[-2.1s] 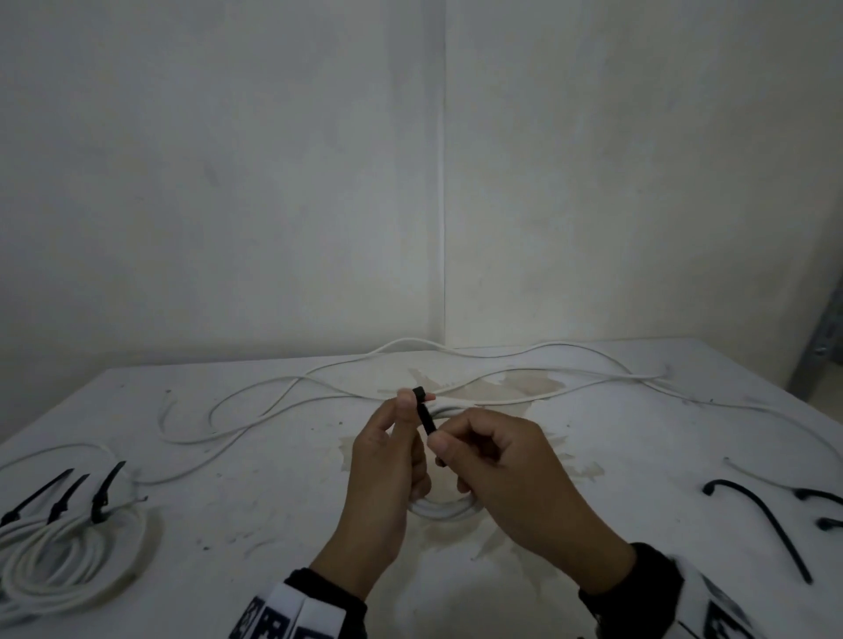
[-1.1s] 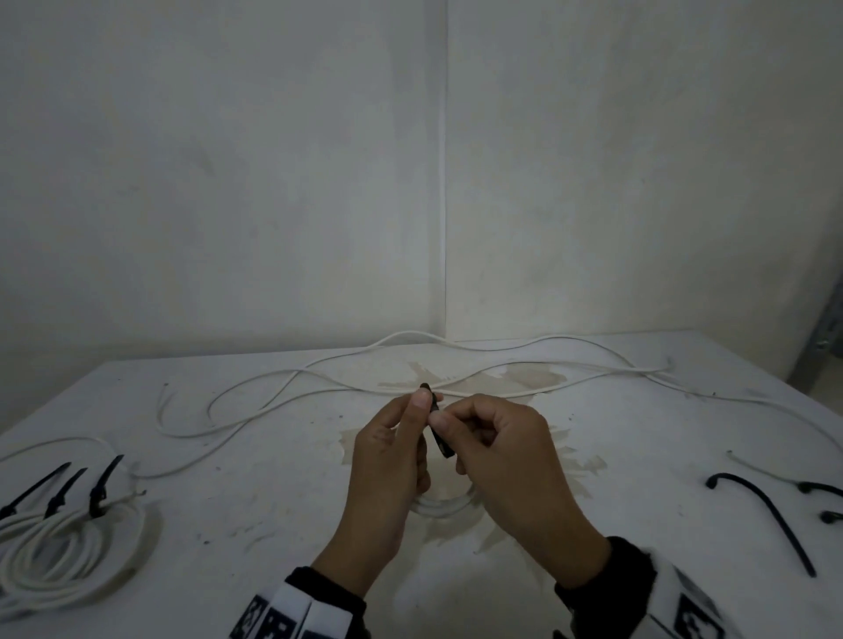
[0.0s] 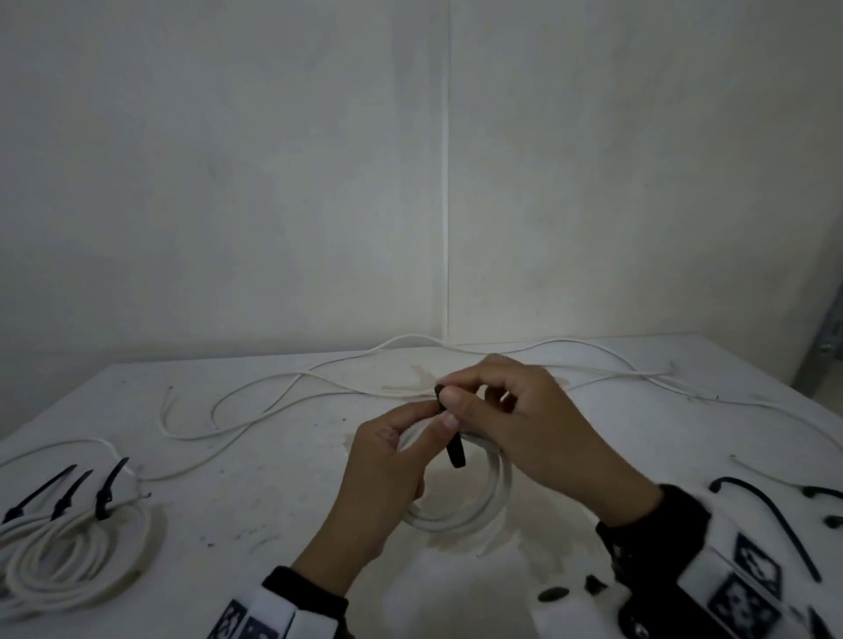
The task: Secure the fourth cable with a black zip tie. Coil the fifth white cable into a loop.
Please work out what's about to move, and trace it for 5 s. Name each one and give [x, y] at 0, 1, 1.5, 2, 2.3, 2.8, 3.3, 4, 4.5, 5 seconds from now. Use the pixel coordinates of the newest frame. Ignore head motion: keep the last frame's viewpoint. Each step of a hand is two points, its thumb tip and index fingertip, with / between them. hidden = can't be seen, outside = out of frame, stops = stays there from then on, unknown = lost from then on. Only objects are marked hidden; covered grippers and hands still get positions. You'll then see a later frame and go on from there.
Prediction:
coiled white cable: [457, 481] [469, 487] [480, 502] [479, 504] [432, 492] [323, 474] [179, 512] [99, 557] [86, 539] [86, 539]
black zip tie: [450, 428] [458, 390] [471, 395] [480, 386] [437, 388] [345, 394] [235, 425] [137, 496] stops
long white cable: [553, 368] [553, 368] [553, 368] [553, 368] [553, 368] [553, 368] [553, 368] [553, 368] [553, 368] [415, 360]
left hand: [447, 413]/[463, 408] [458, 411]/[473, 430] [475, 424]/[486, 455] [499, 428]/[480, 462] [436, 416]/[434, 453] [309, 440]/[324, 422] [198, 470]/[212, 465] [102, 501]/[118, 510] [200, 417]/[201, 415] [327, 392]/[327, 374]
right hand: [438, 391]/[432, 393] [448, 378]/[464, 400] [458, 379]/[470, 395] [469, 361]/[475, 384] [442, 371]/[431, 396] [362, 404]/[361, 445] [236, 454]/[223, 429] [272, 481]/[293, 453] [342, 438]/[361, 412] [375, 406]/[379, 400]

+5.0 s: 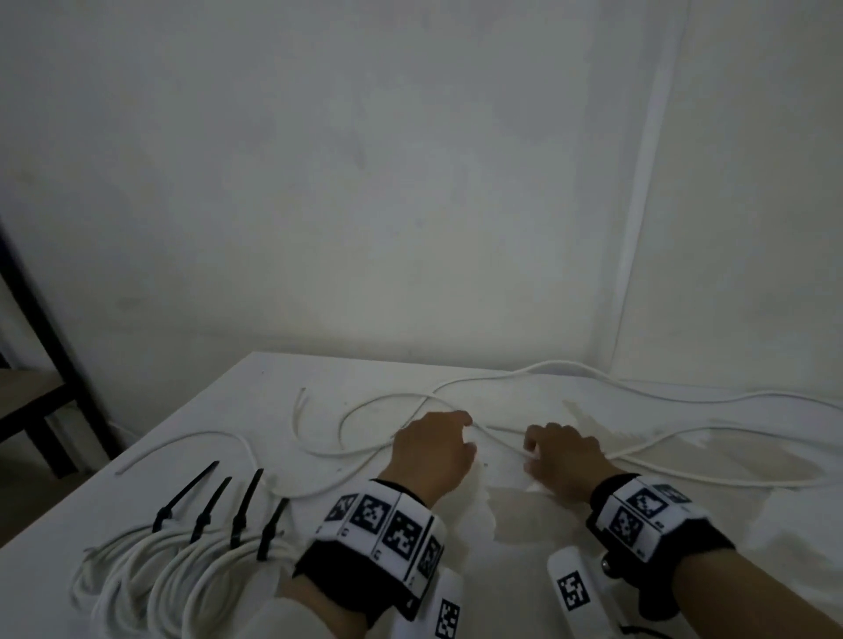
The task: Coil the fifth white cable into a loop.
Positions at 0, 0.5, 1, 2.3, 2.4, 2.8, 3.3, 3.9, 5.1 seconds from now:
long white cable: [645, 444] [652, 466] [608, 413] [647, 401] [653, 405] [568, 471] [575, 483] [568, 476] [580, 483]
left hand: [475, 434]/[472, 407] [511, 398]/[500, 400] [416, 358]/[409, 364] [429, 394]/[453, 400] [439, 387]/[467, 400] [543, 403]/[579, 421] [646, 457]/[683, 531] [646, 441]/[638, 479] [570, 504]/[573, 491]
right hand: [525, 453]/[527, 443] [537, 406]/[549, 415] [637, 416]/[652, 430] [743, 452]/[730, 451] [755, 453]/[735, 454] [655, 513]/[637, 508] [642, 472]/[624, 496] [670, 450]/[654, 479] [671, 455]/[691, 492]

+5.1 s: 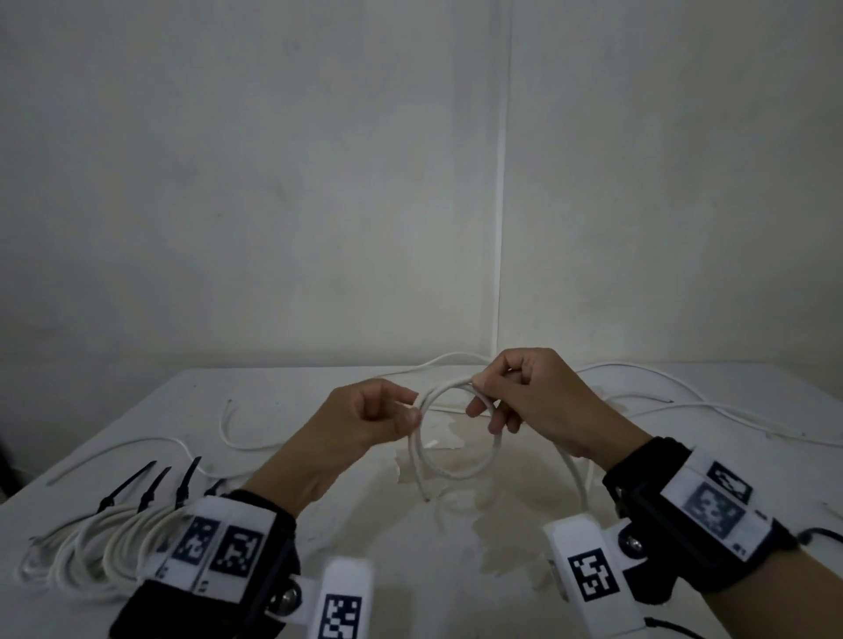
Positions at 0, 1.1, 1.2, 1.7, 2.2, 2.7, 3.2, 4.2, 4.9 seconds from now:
long white cable: [456, 430] [448, 438] [448, 436] [456, 448] [461, 417] [402, 376] [398, 400] [452, 447] [469, 434]
left hand: [417, 414]/[419, 406] [431, 400]/[417, 403] [434, 402]/[423, 413] [429, 426]/[413, 453] [416, 388]/[441, 416] [336, 360]/[358, 381] [361, 365]/[382, 389] [427, 391]/[444, 431] [445, 378]/[459, 417]
right hand: [474, 377]/[480, 394] [470, 388]/[482, 411] [469, 385]/[484, 409] [468, 390]/[478, 407] [477, 365]/[483, 382] [548, 357]/[534, 355] [453, 453]/[459, 461] [449, 386]/[453, 422] [466, 360]/[472, 402]

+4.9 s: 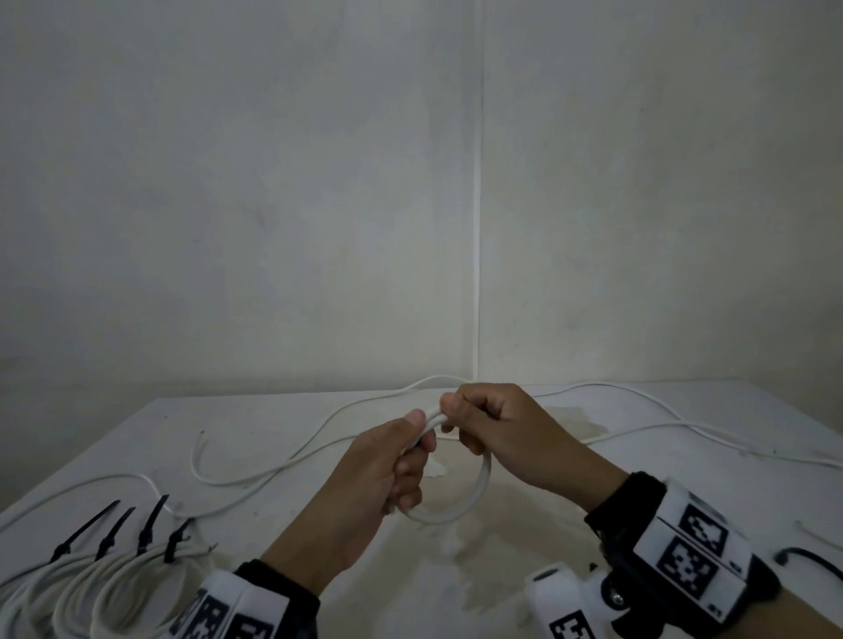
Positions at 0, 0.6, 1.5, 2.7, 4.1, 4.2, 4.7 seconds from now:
long white cable: [445, 468] [339, 399] [384, 434] [433, 476] [428, 461] [433, 459] [435, 456]
left hand: [421, 409]/[434, 451] [285, 359]/[305, 381] [367, 396]/[389, 424] [404, 416]/[421, 459] [400, 404]/[402, 441] stops
right hand: [441, 391]/[448, 435] [498, 404]/[483, 404] [385, 482]/[387, 478] [433, 440]/[448, 453] [470, 412]/[475, 429] [474, 404]/[475, 424] [463, 400]/[447, 422]

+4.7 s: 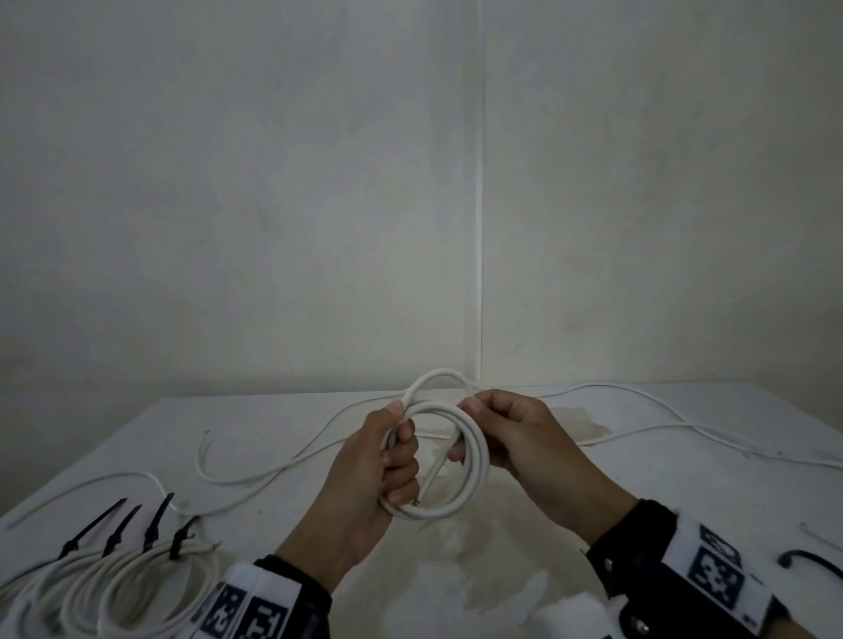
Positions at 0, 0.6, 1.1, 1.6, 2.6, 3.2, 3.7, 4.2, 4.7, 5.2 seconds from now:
long white cable: [435, 456] [437, 453] [448, 452] [424, 432] [427, 452] [434, 479] [443, 483] [464, 512] [461, 501] [481, 499]
left hand: [398, 403]/[404, 440] [401, 401]/[411, 441] [414, 406]/[421, 446] [380, 389]/[390, 423] [370, 416]/[405, 444] [376, 455]/[419, 484] [396, 416]/[403, 469] [443, 435]/[432, 488] [422, 438]/[456, 493] [465, 437]/[450, 491]
right hand: [463, 400]/[447, 421] [446, 439]/[438, 431] [427, 453]/[465, 447] [428, 456]/[460, 469] [445, 437]/[433, 413] [448, 439]/[431, 426] [449, 451]/[439, 408] [452, 442]/[428, 428] [472, 441]/[445, 433] [487, 419]/[470, 416]

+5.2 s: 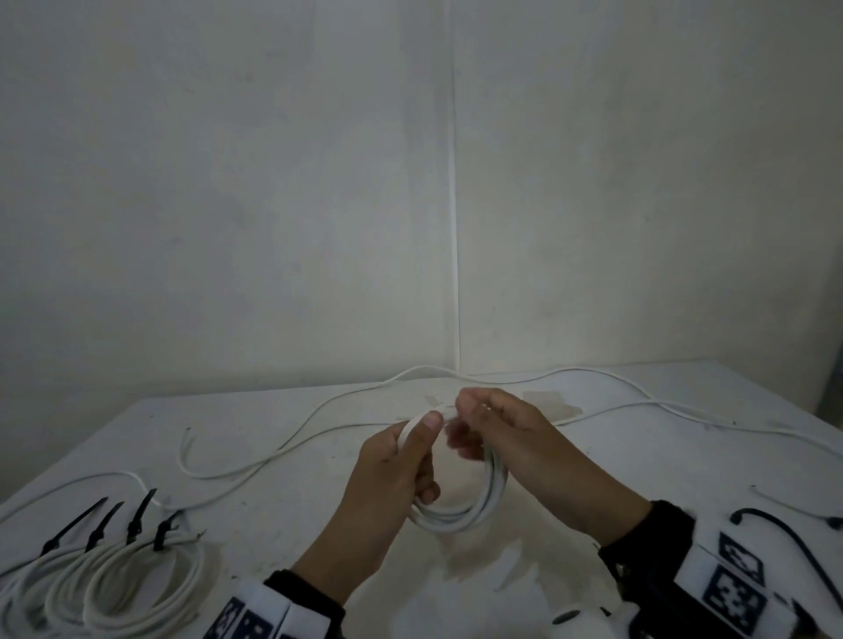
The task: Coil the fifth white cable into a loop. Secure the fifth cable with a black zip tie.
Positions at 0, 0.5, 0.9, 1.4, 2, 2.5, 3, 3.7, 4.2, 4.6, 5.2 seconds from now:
long white cable: [452, 469] [456, 464] [471, 465] [489, 463] [550, 470] [565, 462] [588, 462] [623, 486] [604, 472] [509, 457] [454, 464]
black zip tie: [798, 543] [798, 543] [798, 543] [798, 543] [798, 543] [798, 543] [798, 543] [808, 545] [735, 474] [556, 460] [471, 462]
left hand: [437, 414]/[422, 462] [450, 425]/[451, 465] [457, 421]/[461, 443] [474, 410]/[479, 440] [535, 420]/[538, 441] [546, 406]/[548, 442] [562, 403]/[564, 443] [601, 430]/[610, 465] [579, 419]/[589, 455] [485, 406]/[492, 443] [438, 418]/[424, 395]
right hand: [455, 395]/[442, 395] [461, 406]/[435, 401] [468, 411]/[445, 405] [490, 412]/[470, 392] [551, 435]/[534, 403] [566, 412]/[553, 389] [601, 395]/[579, 386] [780, 513]/[793, 504] [741, 478]/[729, 468] [553, 459]/[560, 457] [478, 459]/[499, 451]

